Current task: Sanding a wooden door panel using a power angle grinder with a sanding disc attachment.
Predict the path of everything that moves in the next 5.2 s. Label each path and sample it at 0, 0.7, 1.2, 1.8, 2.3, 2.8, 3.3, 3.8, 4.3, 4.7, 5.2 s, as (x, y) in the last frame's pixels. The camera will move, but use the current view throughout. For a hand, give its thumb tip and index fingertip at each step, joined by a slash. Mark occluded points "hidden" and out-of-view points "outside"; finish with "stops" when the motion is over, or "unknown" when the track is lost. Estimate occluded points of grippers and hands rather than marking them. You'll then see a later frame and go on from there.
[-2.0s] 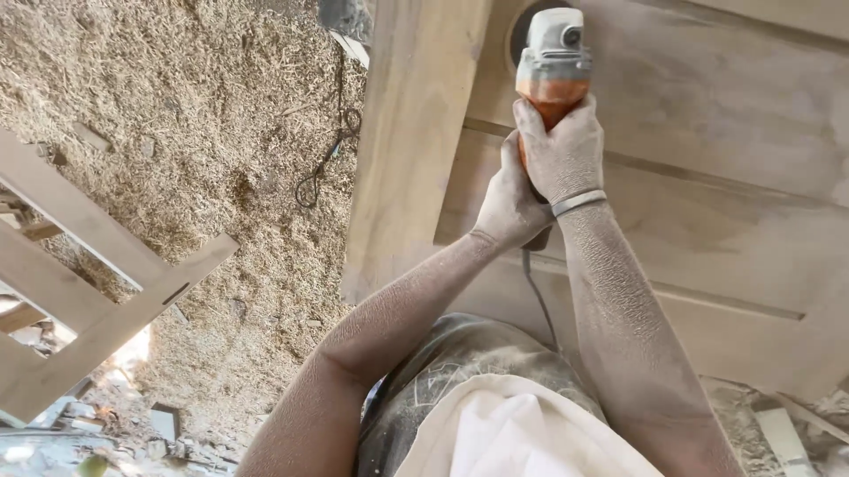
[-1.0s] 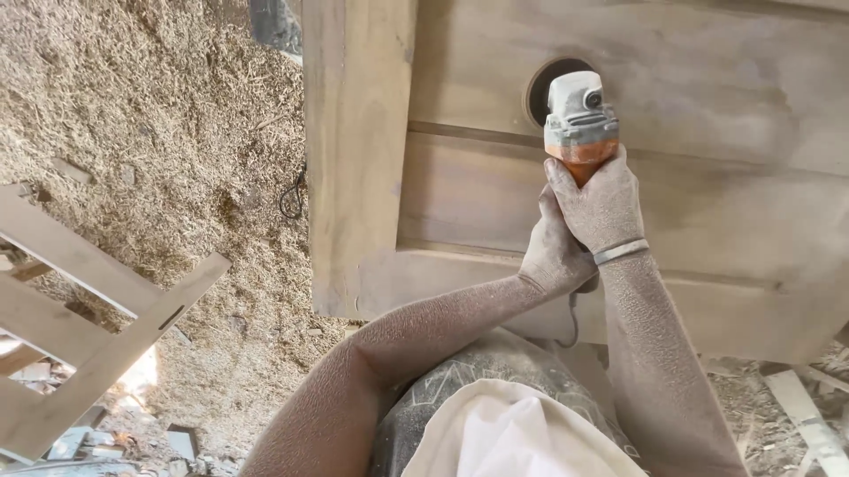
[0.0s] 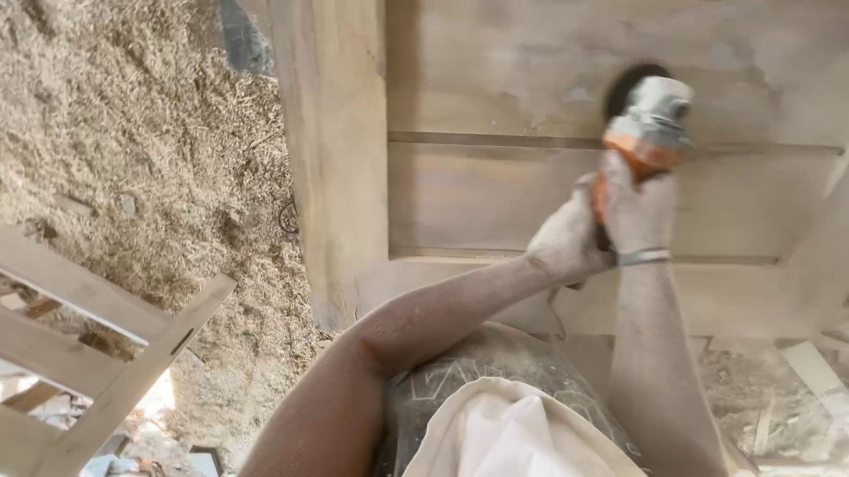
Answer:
orange and grey angle grinder: (642, 150) (522, 148) (654, 169) (506, 105) (437, 114) (528, 114) (624, 119) (456, 91) (397, 73) (494, 80) (670, 80)
left hand: (625, 254)/(597, 179) (566, 233)/(528, 194) (684, 278)/(625, 201) (534, 208)/(488, 148) (501, 200)/(441, 152) (575, 205)/(517, 152) (634, 226)/(593, 162) (484, 195)/(437, 133) (449, 175)/(398, 117) (530, 189)/(481, 127) (665, 194)/(623, 125)
right hand: (613, 154)/(610, 186) (483, 171)/(542, 151) (614, 181)/(652, 177) (473, 121)/(509, 109) (404, 135)/(455, 125) (491, 131)/(541, 126) (589, 133)/(625, 131) (433, 110)/(466, 101) (375, 94)/(411, 82) (469, 101)/(506, 93) (641, 93)/(663, 99)

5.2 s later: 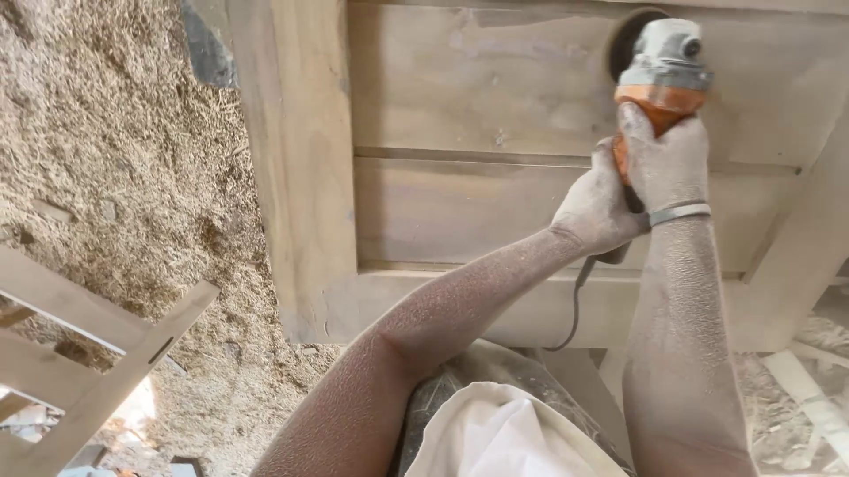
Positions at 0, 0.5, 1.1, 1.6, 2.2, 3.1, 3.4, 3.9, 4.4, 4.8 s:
orange and grey angle grinder: (658, 101) (589, 101) (398, 104) (488, 126) (625, 126) (476, 117) (392, 97) (409, 184) (619, 197) (729, 167)
left hand: (656, 217)/(612, 145) (595, 214)/(554, 143) (479, 183)/(418, 148) (548, 209)/(489, 165) (642, 235)/(592, 165) (509, 222)/(460, 160) (439, 202)/(389, 141) (463, 268)/(413, 220) (640, 295)/(593, 236) (737, 272)/(687, 202)
right hand: (629, 114)/(652, 118) (549, 112)/(577, 108) (375, 130)/(423, 111) (458, 149)/(509, 135) (593, 144)/(628, 133) (450, 136)/(486, 120) (368, 118)/(405, 105) (380, 204)/(429, 191) (581, 206)/(622, 209) (684, 175)/(716, 179)

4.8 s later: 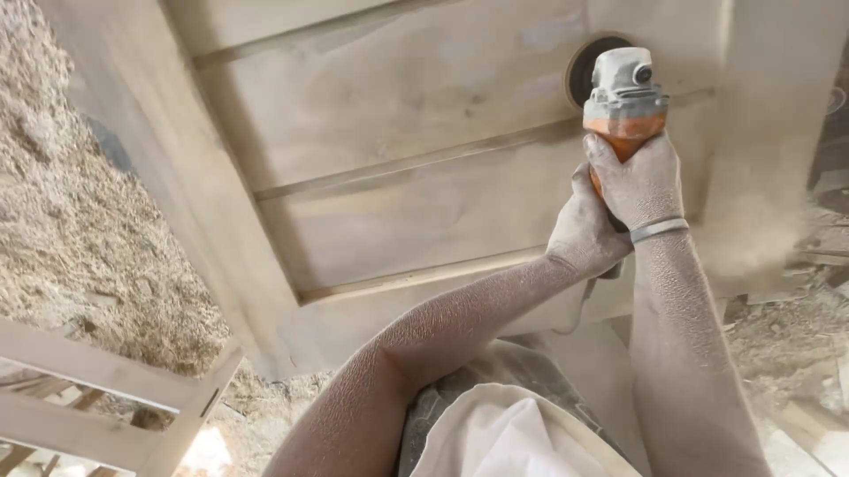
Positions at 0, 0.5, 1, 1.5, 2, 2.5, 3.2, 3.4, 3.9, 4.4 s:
orange and grey angle grinder: (625, 126) (581, 80) (423, 136) (570, 118) (609, 83) (461, 89) (647, 52) (589, 73) (397, 120) (523, 148)
left hand: (650, 233)/(595, 170) (608, 192)/(556, 124) (507, 206)/(452, 181) (634, 205)/(567, 172) (630, 194)/(587, 140) (572, 182)/(523, 144) (651, 167)/(600, 102) (612, 185)/(562, 122) (474, 195)/(422, 167) (593, 223)/(538, 194)
right hand: (585, 144)/(627, 138) (550, 101)/(578, 90) (406, 163)/(447, 142) (533, 140)/(585, 130) (566, 95)/(597, 89) (448, 122)/(485, 100) (614, 67)/(647, 70) (550, 92)/(586, 86) (367, 144)/(419, 124) (490, 171)/(538, 157)

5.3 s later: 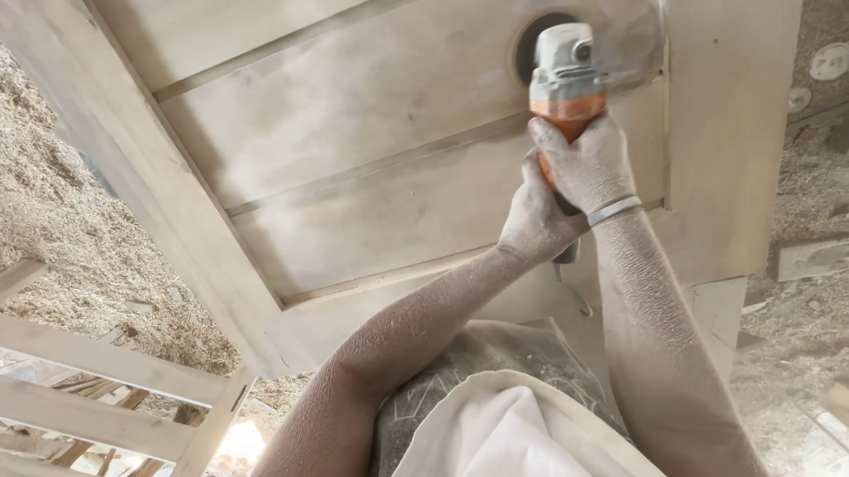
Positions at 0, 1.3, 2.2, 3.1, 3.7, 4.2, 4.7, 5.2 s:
orange and grey angle grinder: (568, 106) (625, 119) (634, 125) (506, 171) (608, 149) (587, 116) (454, 153) (572, 124)
left hand: (607, 209)/(552, 154) (638, 228)/(597, 162) (653, 234)/(608, 167) (568, 257)/(507, 213) (663, 249)/(600, 194) (610, 221)/(568, 159) (543, 222)/(481, 187) (632, 221)/(569, 182)
right hand: (528, 127)/(562, 120) (587, 133)/(612, 135) (612, 121)/(630, 127) (482, 189)/(512, 174) (572, 167)/(612, 164) (548, 132)/(573, 124) (434, 180)/(471, 160) (535, 149)/(580, 133)

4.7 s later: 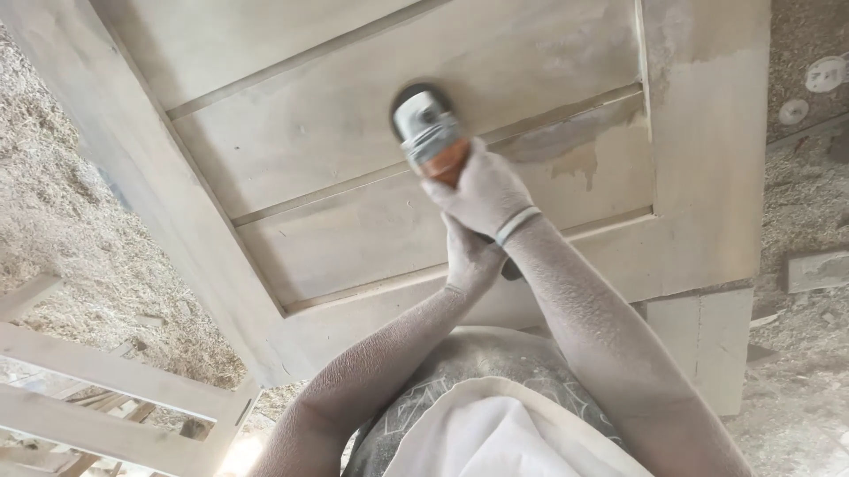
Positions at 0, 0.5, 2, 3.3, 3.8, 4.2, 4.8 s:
orange and grey angle grinder: (442, 158) (555, 122) (595, 23) (532, 39) (401, 152) (552, 81) (581, 83)
left hand: (532, 220)/(470, 189) (620, 214)/(558, 179) (625, 150)/(571, 80) (582, 155)/(521, 94) (540, 186)/(479, 156) (607, 184)/(544, 134) (600, 188)/(557, 132)
right hand: (423, 185)/(460, 164) (520, 149)/(565, 130) (567, 45)/(594, 45) (508, 65)/(526, 55) (397, 183)/(433, 151) (512, 109)/(562, 87) (551, 100)/(572, 103)

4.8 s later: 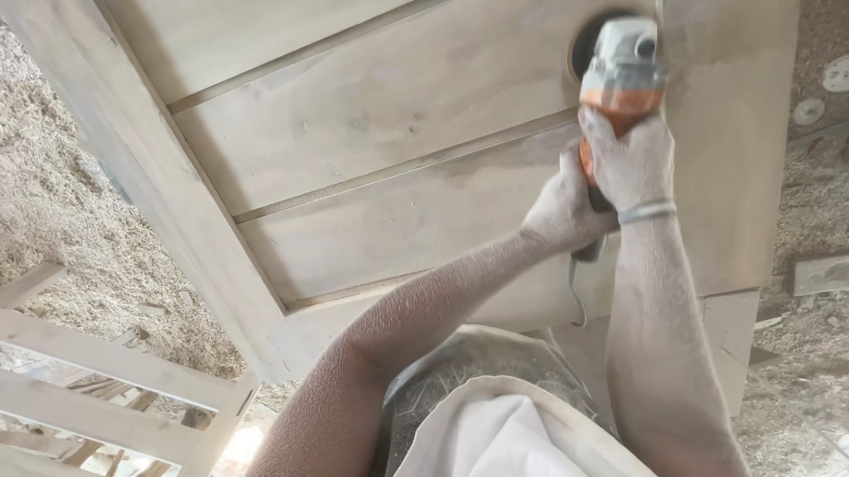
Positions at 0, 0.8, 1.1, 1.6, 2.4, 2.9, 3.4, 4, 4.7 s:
orange and grey angle grinder: (621, 101) (440, 159) (564, 146) (567, 165) (335, 249) (480, 245) (333, 238) (299, 257) (407, 283)
left hand: (630, 211)/(589, 148) (542, 213)/(474, 186) (611, 251)/(563, 199) (585, 273)/(547, 204) (426, 299)/(375, 274) (497, 337)/(465, 273) (370, 321)/(334, 267) (338, 333)/(305, 282) (445, 368)/(413, 327)
right hand: (587, 115)/(606, 120) (427, 184)/(468, 163) (525, 166)/(568, 158) (533, 184)/(567, 177) (337, 276)/(365, 241) (450, 254)/(477, 239) (322, 254)/(352, 232) (285, 272)/(326, 255) (388, 296)/(431, 275)

